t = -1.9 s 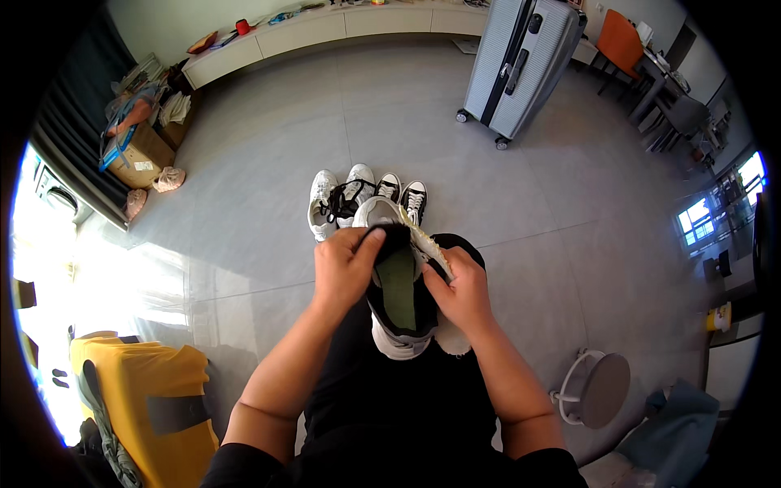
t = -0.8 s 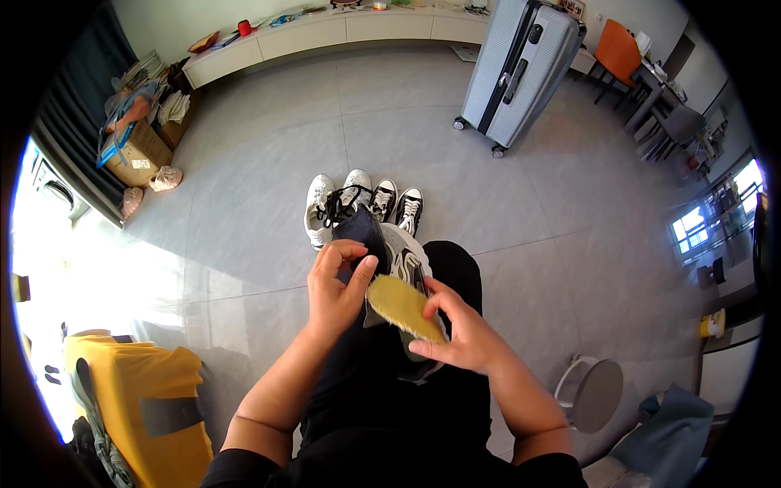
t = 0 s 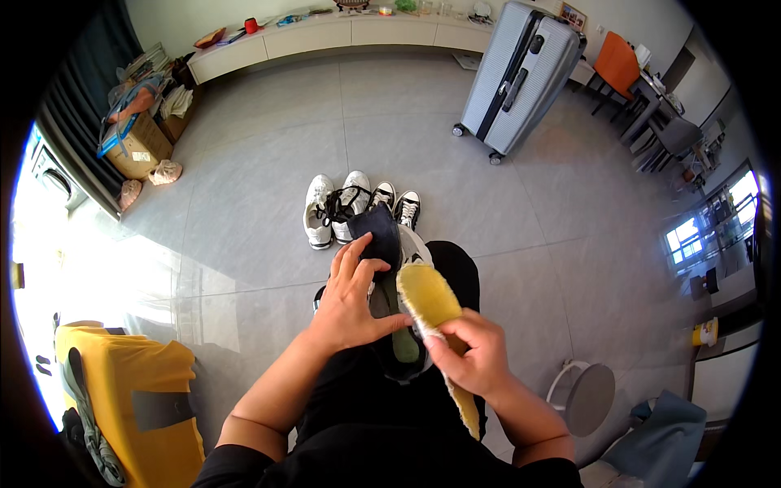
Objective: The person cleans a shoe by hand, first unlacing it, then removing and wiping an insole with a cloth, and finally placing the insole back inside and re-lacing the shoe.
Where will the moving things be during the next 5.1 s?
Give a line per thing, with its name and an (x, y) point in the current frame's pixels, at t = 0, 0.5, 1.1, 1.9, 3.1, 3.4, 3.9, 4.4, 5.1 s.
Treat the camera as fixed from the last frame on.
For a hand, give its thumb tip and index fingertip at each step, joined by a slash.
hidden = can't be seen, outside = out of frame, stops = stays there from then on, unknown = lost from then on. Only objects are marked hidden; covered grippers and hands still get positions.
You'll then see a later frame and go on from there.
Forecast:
gray and white sneaker: (393, 290) (399, 294) (395, 292) (399, 300) (399, 316) (397, 304) (398, 304) (401, 302) (408, 300)
yellow insole with white fleece: (442, 335) (425, 364) (408, 353) (414, 346) (408, 336) (406, 320) hidden hidden hidden
left hand: (398, 310)/(390, 262) (382, 315)/(395, 268) (381, 325)/(388, 275) (382, 324)/(391, 279) (383, 359)/(387, 309) (384, 347)/(384, 293) (389, 339)/(388, 285) (390, 337)/(388, 281) (391, 243)/(413, 248)
right hand: (425, 343)/(432, 333) (411, 345)/(421, 349) (393, 300)/(398, 294) (400, 304)/(408, 303) (413, 375)/(419, 376) (407, 360)/(410, 358) (402, 330)/(402, 297) (393, 317)/(393, 286) (394, 305)/(396, 279)

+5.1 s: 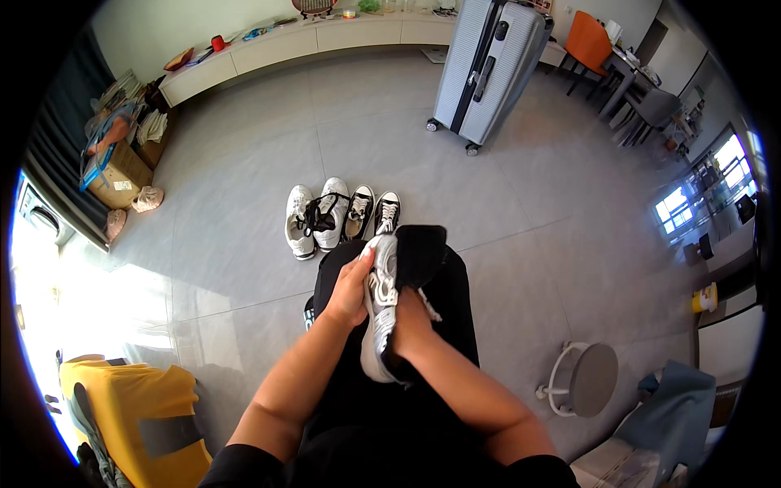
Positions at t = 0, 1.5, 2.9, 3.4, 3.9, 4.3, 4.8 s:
gray and white sneaker: (390, 303) (364, 306) (372, 318) (375, 328) (389, 319) (383, 316) (389, 315)
yellow insole with white fleece: hidden hidden hidden (402, 348) (406, 336) (399, 331) (407, 324)
left hand: (366, 247)/(390, 250) (319, 263)/(352, 220) (332, 269)/(361, 247) (311, 278)/(362, 250) (338, 248)/(374, 237) (344, 256)/(365, 248) (354, 264)/(377, 247)
right hand: (378, 309)/(377, 282) (374, 325)/(354, 313) (391, 326)/(389, 320) (425, 341)/(408, 334) (432, 376)/(433, 377) (420, 376)/(418, 376) (414, 365)/(407, 359)

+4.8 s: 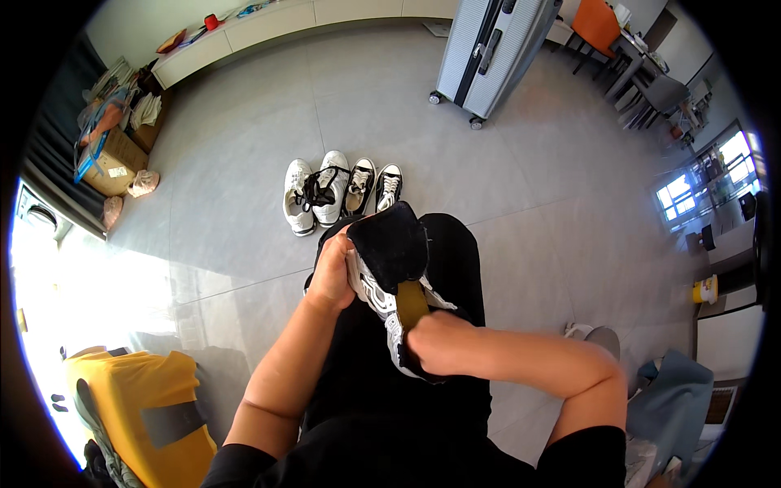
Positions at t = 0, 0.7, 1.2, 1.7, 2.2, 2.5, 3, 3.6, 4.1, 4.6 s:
left hand: (356, 241)/(380, 223) (359, 224)/(389, 216) (348, 237)/(376, 228) (373, 242)/(397, 221) (367, 238)/(391, 220) (359, 236)/(386, 224) (354, 233)/(379, 223) (356, 235)/(386, 225) (354, 233)/(388, 223) (372, 233)/(403, 225)
right hand: (419, 349)/(412, 342) (399, 316)/(394, 303) (396, 324)/(383, 311) (395, 280)/(387, 270) (394, 278)/(376, 266) (392, 284)/(378, 273) (389, 296)/(383, 286) (402, 302)/(388, 263) (387, 334)/(383, 288) (360, 370)/(392, 284)

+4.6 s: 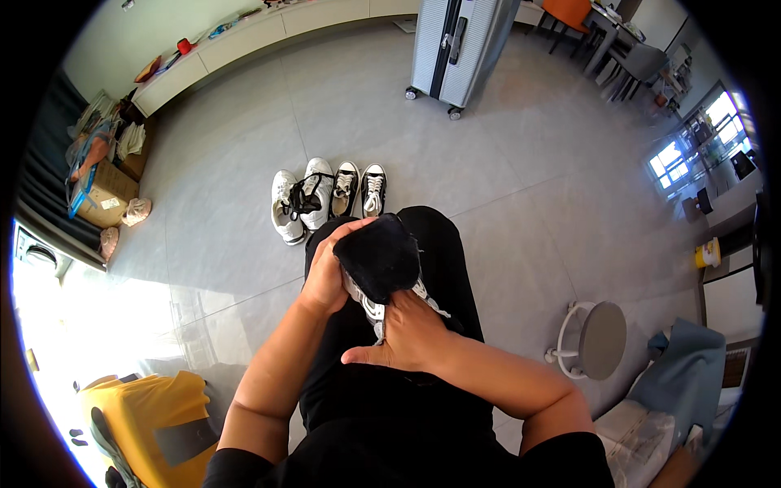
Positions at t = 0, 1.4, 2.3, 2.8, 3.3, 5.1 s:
gray and white sneaker: (383, 299) (379, 295) (376, 289) (372, 291) (391, 293) (400, 293)
left hand: (346, 232)/(378, 220) (339, 218)/(373, 223) (345, 214)/(379, 218) (331, 223)/(364, 230) (351, 216)/(383, 222) (363, 212)/(396, 219)
right hand: (349, 366)/(375, 279) (360, 352)/(359, 300) (354, 357)/(350, 280) (375, 339)/(362, 295) (380, 303)/(383, 295) (397, 319)/(383, 293)

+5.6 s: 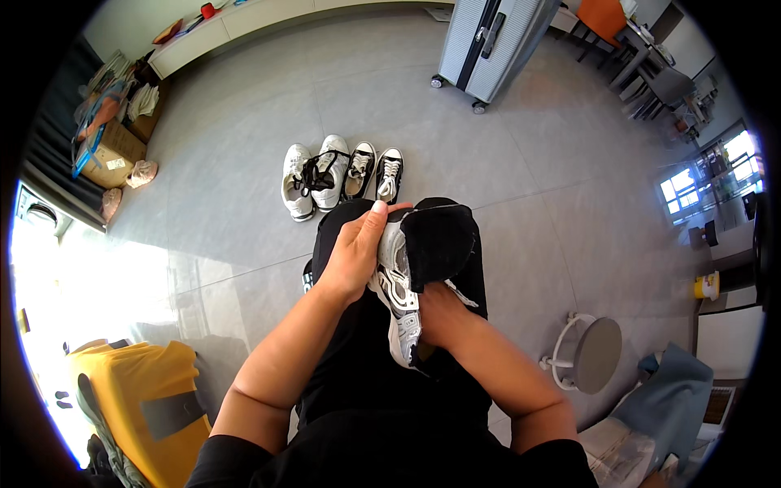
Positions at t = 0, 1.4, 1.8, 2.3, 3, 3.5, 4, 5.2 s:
gray and white sneaker: (410, 285) (403, 280) (403, 277) (401, 279) (399, 277) stops
yellow insole with white fleece: hidden hidden (410, 269) (408, 283) (405, 303) (402, 306) (404, 324) (406, 338)
left hand: (378, 201)/(411, 210) (369, 200)/(396, 212) (366, 202)/(393, 208) (369, 199)/(395, 210) (353, 205)/(363, 203) (369, 296)/(356, 245) (370, 294)/(383, 265) (379, 317)/(389, 296)
right hand: (402, 312)/(396, 299) (410, 305)/(407, 269) (414, 308)/(412, 277) (415, 304)/(414, 278) (417, 328)/(430, 331) (400, 283)/(420, 229) (404, 294)/(393, 269) (411, 307)/(406, 292)

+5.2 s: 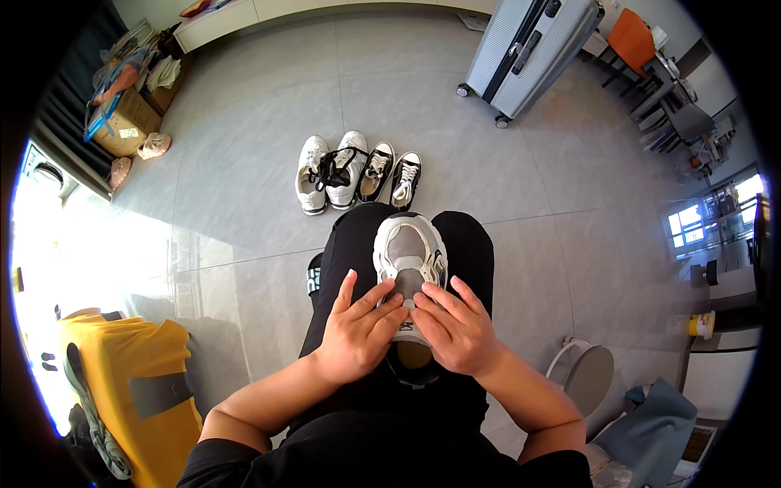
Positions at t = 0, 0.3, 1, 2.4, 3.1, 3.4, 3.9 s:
gray and white sneaker: (410, 293) (411, 292) (409, 272) (409, 143) (391, 252) (403, 323) (403, 323)
yellow insole with white fleece: (412, 353) (415, 356) hidden (398, 170) (377, 306) (390, 335) (390, 335)
white shoelace: hidden hidden hidden (407, 239) (557, 126) (379, 234) (417, 192)
left hand: (388, 328)/(401, 310) (404, 345)/(408, 315) (391, 311)/(373, 261) (372, 129)/(375, 126) (348, 244)/(351, 223) (414, 270)/(395, 187) (221, 202)/(220, 208)
right hand: (423, 323)/(420, 308) (426, 327)/(425, 310) (404, 323)/(435, 273) (409, 242)/(412, 240) (626, 127)/(580, 144) (382, 239)/(393, 257) (601, 200)/(597, 221)

